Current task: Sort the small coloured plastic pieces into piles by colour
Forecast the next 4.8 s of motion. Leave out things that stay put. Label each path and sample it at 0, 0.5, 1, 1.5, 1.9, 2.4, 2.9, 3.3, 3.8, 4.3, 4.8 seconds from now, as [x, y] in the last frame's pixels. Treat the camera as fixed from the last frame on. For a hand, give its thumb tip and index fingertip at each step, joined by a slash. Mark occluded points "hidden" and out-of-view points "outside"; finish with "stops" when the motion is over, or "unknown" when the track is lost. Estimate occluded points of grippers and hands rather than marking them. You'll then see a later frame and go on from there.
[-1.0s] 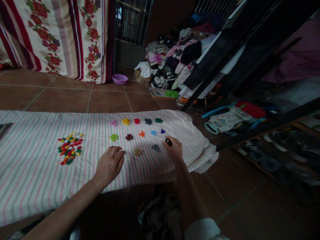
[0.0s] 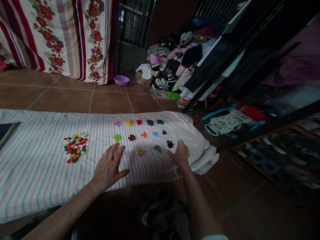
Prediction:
small red plastic piece: hidden hidden hidden hidden hidden [90, 140] [107, 132] [121, 128] [141, 122] [141, 121] hidden
left hand: [128, 169]/[124, 147] [122, 174]/[122, 154] [117, 180]/[115, 183] [91, 168]/[92, 174] [67, 158]/[69, 158] [69, 154]/[70, 157] [77, 150]/[71, 142] [81, 154]/[71, 140] [79, 151]/[68, 138] [76, 150]/[67, 137] [75, 150]/[65, 137]
right hand: [166, 148]/[179, 141] [172, 143]/[179, 137] [117, 135]/[111, 132] [89, 145]/[84, 143] [87, 145]/[85, 145] [92, 141]/[91, 143] [109, 134]/[107, 134] [122, 130]/[122, 131] [143, 124]/[142, 123] [143, 120]/[142, 120] [137, 120]/[136, 118]

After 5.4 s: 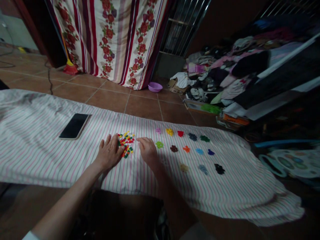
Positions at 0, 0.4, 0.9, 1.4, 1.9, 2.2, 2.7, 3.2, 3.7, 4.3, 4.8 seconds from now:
left hand: [122, 148]/[121, 142] [121, 144]/[120, 134] [126, 141]/[127, 134] [137, 144]/[138, 139] [129, 160]/[135, 150] [121, 160]/[129, 149] [121, 161]/[126, 148] [127, 156]/[130, 143] [124, 158]/[128, 146] [123, 154]/[127, 143] [122, 153]/[126, 143]

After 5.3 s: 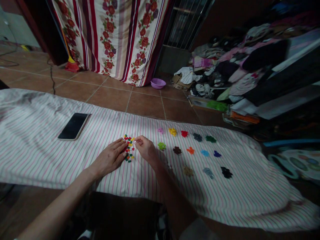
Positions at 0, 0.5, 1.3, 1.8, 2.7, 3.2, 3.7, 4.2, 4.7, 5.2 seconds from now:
small white plastic piece: [135, 140] [144, 139] [163, 156] [162, 161] hidden hidden hidden hidden hidden hidden
left hand: [125, 154]/[129, 144] [125, 155]/[129, 145] [127, 154]/[130, 146] [126, 153]/[130, 145] [122, 150]/[128, 143] [119, 149]/[123, 143] [117, 148]/[121, 144] [116, 147]/[121, 143] [113, 147]/[120, 138] [112, 146]/[118, 141]
right hand: [137, 143]/[134, 142] [148, 141]/[144, 141] [166, 159]/[163, 160] [166, 162]/[163, 164] [163, 160]/[160, 162] [149, 152]/[144, 152] [134, 148]/[128, 147] [134, 146]/[129, 146] [134, 144]/[129, 144] [137, 144]/[132, 143]

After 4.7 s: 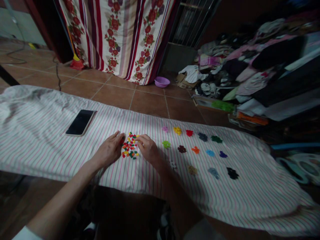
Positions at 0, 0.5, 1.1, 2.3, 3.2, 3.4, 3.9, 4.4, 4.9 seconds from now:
small white plastic piece: hidden [138, 137] [142, 138] [167, 156] hidden hidden hidden hidden hidden
right hand: [139, 142]/[134, 142] [142, 142]/[137, 140] [146, 142]/[141, 140] [170, 158]/[167, 160] [168, 155]/[164, 156] [163, 153]/[158, 154] [147, 147]/[143, 147] [140, 141]/[132, 135] [138, 137]/[132, 136]

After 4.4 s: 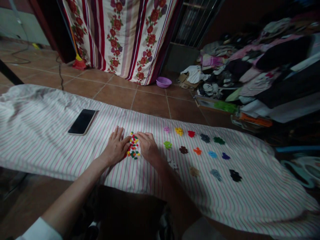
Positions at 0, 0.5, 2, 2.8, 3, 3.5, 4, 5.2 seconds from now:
small white plastic piece: hidden hidden hidden [145, 137] [149, 139] [170, 148] [171, 159] hidden
right hand: [142, 141]/[134, 135] [139, 137]/[133, 136] [141, 138]/[138, 136] [147, 138]/[144, 138] [152, 141]/[149, 140] [172, 151]/[167, 150] [175, 160]/[170, 160] [152, 161]/[147, 160]

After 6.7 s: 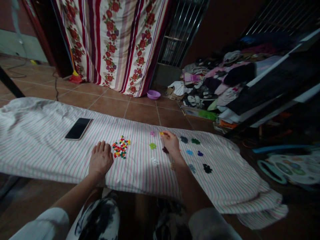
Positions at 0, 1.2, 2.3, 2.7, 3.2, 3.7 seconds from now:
small dark green plastic piece: hidden hidden hidden hidden [131, 148] [159, 138]
right hand: [163, 135]/[161, 133] [167, 136]/[164, 130] [127, 154]/[122, 153] [126, 152]/[123, 152] [133, 151]/[129, 148] [160, 141]/[157, 137]

